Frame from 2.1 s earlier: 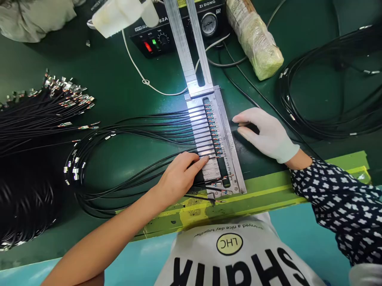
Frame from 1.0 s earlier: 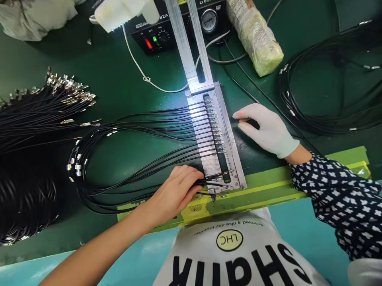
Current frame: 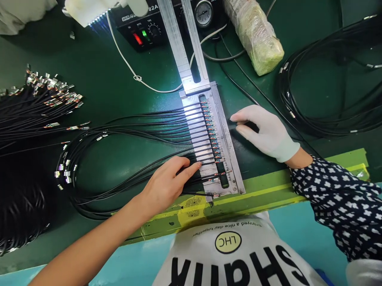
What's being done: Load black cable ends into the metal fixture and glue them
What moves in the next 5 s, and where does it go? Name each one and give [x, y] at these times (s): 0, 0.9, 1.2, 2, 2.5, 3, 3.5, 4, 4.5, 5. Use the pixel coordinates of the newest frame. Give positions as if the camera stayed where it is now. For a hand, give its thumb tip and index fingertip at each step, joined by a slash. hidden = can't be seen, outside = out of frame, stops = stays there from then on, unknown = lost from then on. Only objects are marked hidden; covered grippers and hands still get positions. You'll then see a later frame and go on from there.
black cable with metal plug: [196, 165] [198, 165] [196, 165] [188, 171] hidden hidden hidden hidden hidden hidden
black cable with metal plug: [201, 180] [201, 180] [201, 180] [197, 190] [198, 170] [200, 169] [198, 171] [195, 173] hidden hidden
black cable with metal plug: hidden hidden hidden [201, 201] [201, 201] [201, 201] [201, 201] [196, 199] [202, 177] [203, 175]
left hand: [182, 172]/[199, 164] [188, 177]/[205, 166] [188, 175]/[201, 166] [193, 194]/[199, 192] [197, 174]/[201, 174] [196, 175]/[204, 173] [191, 185]/[205, 174] [191, 204]/[196, 201] [196, 185]/[206, 178] [196, 184]/[210, 176]
right hand: [240, 127]/[231, 121] [240, 127]/[231, 120] [240, 128]/[231, 121] [234, 207]/[226, 202] [243, 147]/[235, 136] [242, 146]/[234, 139] stops

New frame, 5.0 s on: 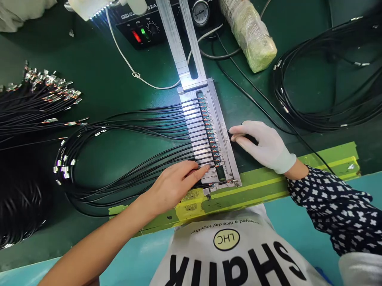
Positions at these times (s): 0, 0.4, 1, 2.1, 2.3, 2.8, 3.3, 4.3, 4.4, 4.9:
black cable with metal plug: [202, 187] [202, 187] [202, 187] [192, 189] [202, 179] [197, 175] [199, 173] [198, 173] [197, 174] [195, 177]
black cable with metal plug: hidden hidden hidden [198, 195] [198, 195] [198, 195] [198, 195] [198, 195] [198, 195] [170, 193]
left hand: [193, 176]/[207, 168] [194, 172]/[207, 166] [194, 186]/[201, 174] [187, 192]/[193, 188] [199, 186]/[204, 177] [184, 184]/[199, 173] [185, 186]/[202, 174] [184, 182]/[200, 173] [183, 185]/[200, 174] [168, 195]/[172, 191]
right hand: [237, 138]/[230, 134] [237, 137]/[230, 134] [237, 139]/[230, 135] [237, 139]/[231, 135] [237, 138]/[230, 134] [237, 139]/[230, 135] [239, 138]/[230, 132] [265, 131]/[244, 134] [261, 131]/[243, 134] [254, 135]/[238, 133]

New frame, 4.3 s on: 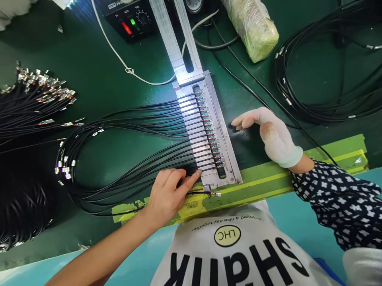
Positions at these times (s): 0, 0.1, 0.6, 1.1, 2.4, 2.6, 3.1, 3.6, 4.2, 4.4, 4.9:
tape-wrapped cardboard sleeve: [251, 22] [251, 22] [251, 22] [251, 22] [251, 22] [251, 22] [265, 15] [280, 172] [247, 185] [230, 76] [245, 7]
black cable with metal plug: [197, 192] [197, 192] [166, 193] [202, 176] [209, 177] hidden hidden hidden hidden hidden hidden
left hand: [183, 181]/[199, 171] [183, 183]/[199, 172] [166, 195]/[169, 191] [191, 184]/[204, 176] [209, 185]/[223, 175] [207, 186]/[220, 174] [205, 194]/[215, 182] [247, 281]/[250, 203] outside/[230, 220] [230, 102]/[217, 88] [232, 34]/[214, 38]
right hand: [266, 126]/[244, 130] [261, 126]/[242, 130] [254, 130]/[237, 129] [252, 128]/[236, 128] [247, 130]/[235, 132] [243, 86]/[238, 82] outside/[262, 17] unknown

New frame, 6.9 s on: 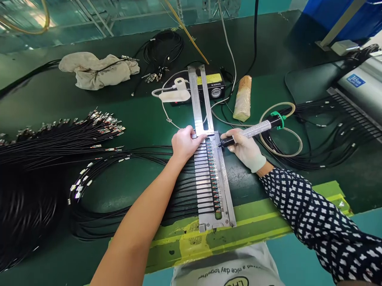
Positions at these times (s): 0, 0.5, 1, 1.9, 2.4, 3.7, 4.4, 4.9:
glue dispenser syringe with hose: [254, 130] [253, 131] [251, 134] [245, 137] [244, 135] [243, 133] stops
right hand: [235, 134]/[229, 134] [235, 135]/[229, 135] [222, 137]/[221, 132] [220, 143]/[218, 134] [219, 141]/[217, 133] stops

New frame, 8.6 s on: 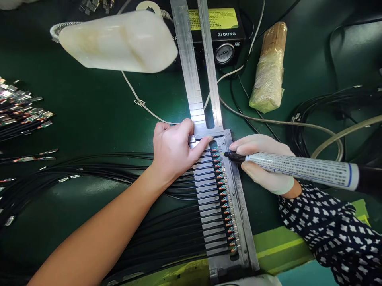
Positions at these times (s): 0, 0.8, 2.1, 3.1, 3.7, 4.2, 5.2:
glue dispenser syringe with hose: [302, 168] [304, 170] [305, 183] [308, 181] [306, 178] [328, 200] [311, 197]
right hand: [239, 166]/[238, 153] [239, 168]/[238, 157] [240, 175]/[240, 162] [241, 176]/[240, 164] [241, 174]/[241, 163] [251, 190]/[252, 172] [242, 188]/[243, 176]

